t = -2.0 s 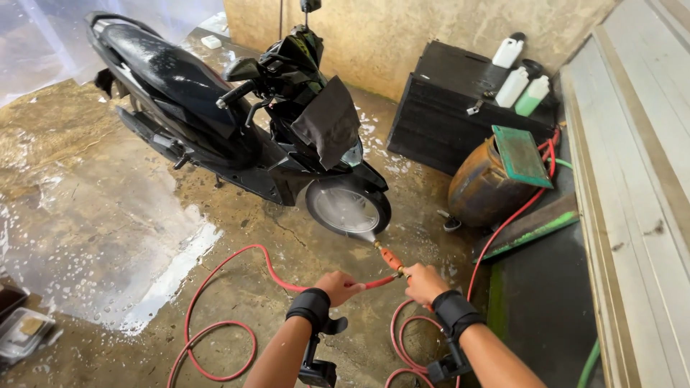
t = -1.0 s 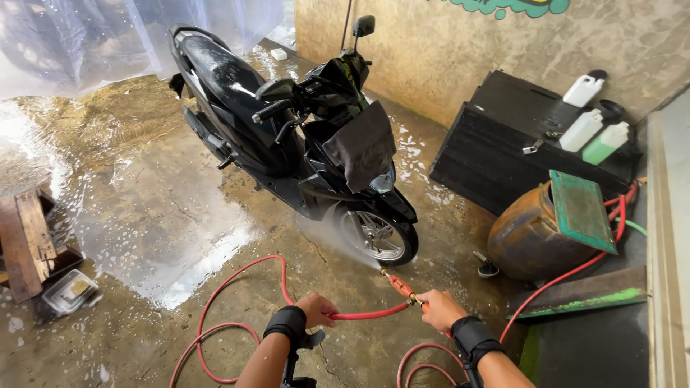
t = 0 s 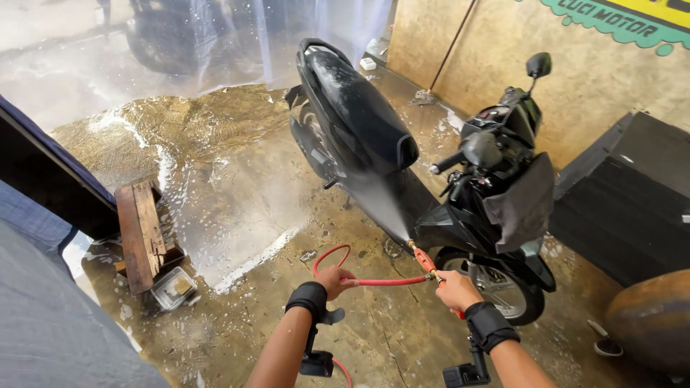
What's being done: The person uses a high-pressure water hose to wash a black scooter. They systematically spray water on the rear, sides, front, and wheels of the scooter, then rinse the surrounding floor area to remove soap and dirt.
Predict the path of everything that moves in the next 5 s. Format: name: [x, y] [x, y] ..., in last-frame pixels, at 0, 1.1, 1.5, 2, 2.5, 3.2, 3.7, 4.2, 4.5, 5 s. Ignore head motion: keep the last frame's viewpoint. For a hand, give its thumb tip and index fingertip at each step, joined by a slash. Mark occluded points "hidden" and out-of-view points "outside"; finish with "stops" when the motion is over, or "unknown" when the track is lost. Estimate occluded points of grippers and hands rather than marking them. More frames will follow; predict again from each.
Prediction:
orange spray nozzle: [425, 261] [351, 186] [342, 197] [309, 165] [267, 154] [236, 136] [236, 109] [236, 86] [240, 80] [240, 52]
red water hose: [383, 282] [320, 181] [322, 184] [303, 155] [272, 146] [245, 131] [247, 108] [248, 87] [251, 83] [252, 60]
left hand: [357, 283]/[354, 283] [304, 174]/[303, 178] [313, 172]/[313, 177] [300, 149]/[300, 155] [278, 144]/[278, 149] [252, 131]/[250, 136] [257, 109]/[255, 112] [258, 91]/[255, 93] [260, 87]/[257, 89] [262, 68]/[260, 71]
right hand: [440, 288]/[433, 273] [352, 197]/[353, 200] [333, 207]/[328, 211] [294, 165]/[301, 172] [253, 150]/[259, 158] [221, 130]/[226, 141] [223, 103]/[228, 114] [227, 80]/[231, 90] [230, 74]/[233, 85] [231, 46]/[234, 59]

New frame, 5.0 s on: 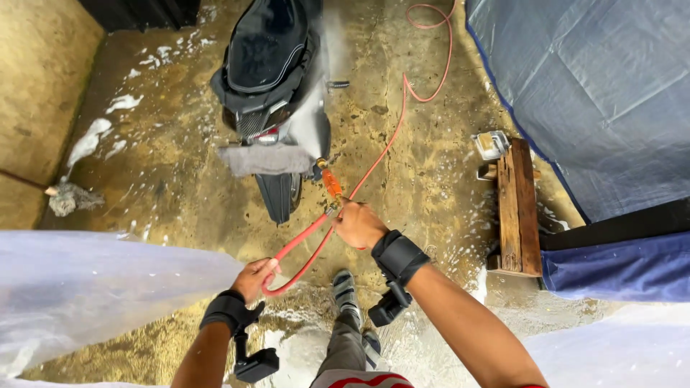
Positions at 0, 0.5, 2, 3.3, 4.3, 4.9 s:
orange spray nozzle: [332, 185] [283, 186] [297, 214] [330, 187] [349, 94] [351, 105]
red water hose: [296, 240] [254, 250] [269, 266] [305, 242] [328, 154] [333, 145]
left hand: [275, 261]/[278, 274] [235, 272]/[241, 284] [250, 288]/[255, 301] [284, 261]/[276, 284] [310, 173]/[301, 195] [316, 161]/[307, 183]
right hand: [335, 220]/[344, 196] [289, 232]/[302, 200] [305, 243]/[310, 225] [346, 225]/[346, 196] [366, 126]/[366, 106] [364, 121]/[365, 112]

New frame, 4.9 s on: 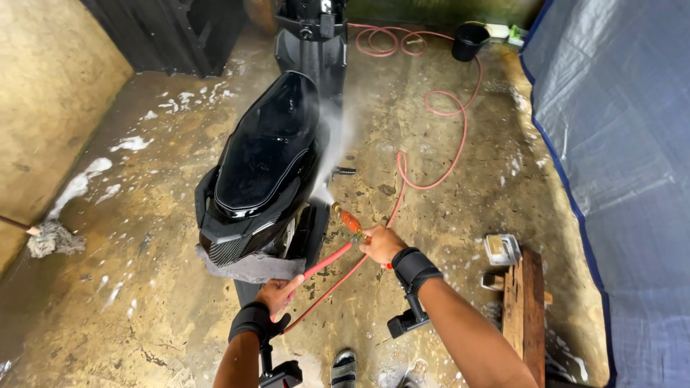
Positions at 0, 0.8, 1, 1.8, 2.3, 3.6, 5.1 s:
orange spray nozzle: [350, 223] [413, 183] [436, 169] [455, 125] [487, 102] [495, 10] outside
red water hose: [323, 264] [397, 225] [422, 206] [444, 144] [471, 114] [466, 32] outside
left hand: [301, 278]/[287, 300] [386, 239]/[377, 253] [412, 213]/[403, 226] [437, 146]/[428, 155] [466, 113]/[460, 119] [449, 42]/[443, 51] outside
right hand: [360, 246]/[366, 231] [430, 206]/[424, 198] [452, 195]/[444, 180] [475, 142]/[476, 142] [501, 114]/[502, 120] [508, 15]/[509, 21] outside

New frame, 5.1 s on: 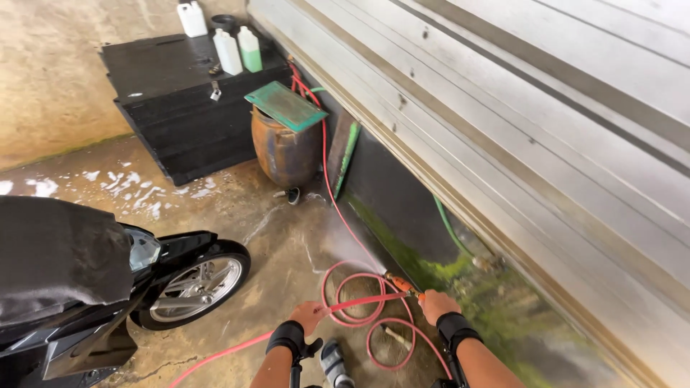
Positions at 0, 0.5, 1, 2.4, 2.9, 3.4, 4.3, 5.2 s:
orange spray nozzle: [402, 285] [371, 226] [333, 169] [189, 182] [160, 147] [126, 101] [74, 101] [15, 139]
red water hose: [356, 303] [336, 247] [311, 196] [217, 208] [198, 173] [170, 139] [84, 146] [39, 166]
left hand: [330, 309]/[325, 312] [315, 256]/[311, 262] [298, 209]/[295, 217] [230, 229]/[240, 247] unknown
right hand: [422, 298]/[429, 302] [389, 232]/[396, 232] [353, 171]/[346, 164] [205, 166]/[195, 171] [162, 138]/[163, 139] [126, 101]/[126, 99] [86, 95]/[89, 96] [26, 126]/[19, 128]

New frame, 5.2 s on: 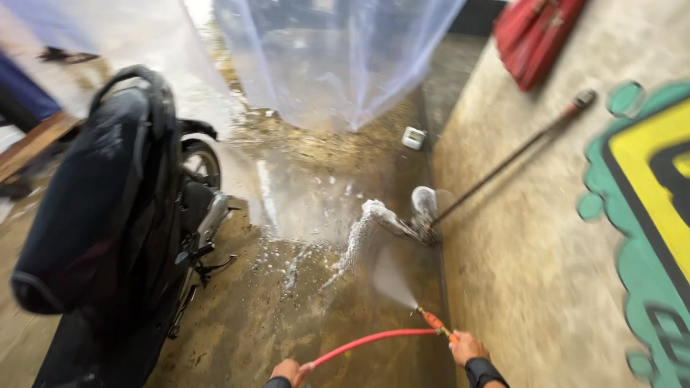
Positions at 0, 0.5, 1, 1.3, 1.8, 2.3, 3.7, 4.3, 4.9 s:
orange spray nozzle: [433, 321] [381, 296] [326, 310] [327, 297] [371, 271] [390, 266] [289, 237] [300, 241] [272, 286]
red water hose: [361, 342] [316, 338] [260, 360] [265, 353] [308, 312] [321, 303] [264, 311] [264, 310] [244, 356]
left hand: [318, 362]/[301, 377] [288, 372]/outside outside outside [264, 354]/[253, 370] [286, 337]/[274, 352] [243, 363]/[241, 382] [237, 359]/[235, 376] outside
right hand: [451, 342]/[455, 329] [399, 306]/[400, 295] [345, 318]/[343, 313] [346, 309]/[346, 298] [386, 294]/[391, 281] [404, 290]/[409, 278] [320, 247]/[316, 234] [326, 254]/[324, 243] [302, 286]/[297, 275]

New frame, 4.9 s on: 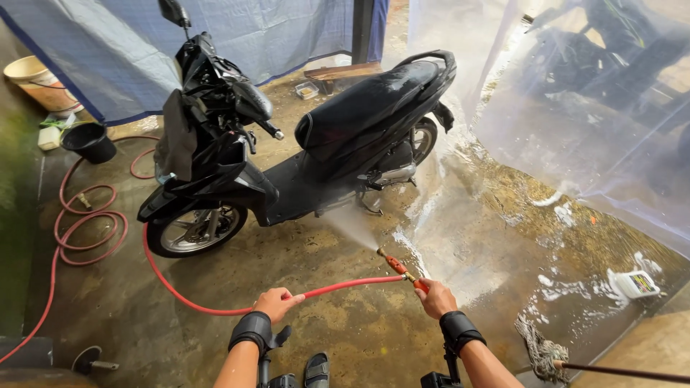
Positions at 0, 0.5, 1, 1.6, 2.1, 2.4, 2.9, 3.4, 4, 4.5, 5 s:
orange spray nozzle: [397, 266] [357, 248] [319, 201] [321, 149] [320, 174] [312, 183] [306, 214] [264, 229] [230, 235] [162, 224] [85, 216]
red water hose: [343, 286] [308, 278] [265, 257] [259, 223] [263, 236] [255, 242] [244, 259] [205, 277] [178, 284] [97, 270] [20, 266]
left hand: [303, 297]/[288, 307] [265, 298]/[249, 309] [214, 291]/[204, 302] [201, 264]/[200, 272] [205, 278]/[205, 288] [200, 285]/[198, 295] [187, 297]/[180, 311] [145, 321]/[139, 336] [122, 327]/[116, 344] [37, 315]/[32, 333] outside
right hand: [416, 289]/[419, 279] [381, 266]/[383, 255] [352, 224]/[349, 212] [356, 181]/[355, 168] [353, 195]/[348, 186] [343, 199]/[340, 190] [331, 220]/[329, 212] [297, 237]/[286, 223] [260, 242]/[250, 233] [186, 227]/[179, 221] [113, 218]/[107, 213]

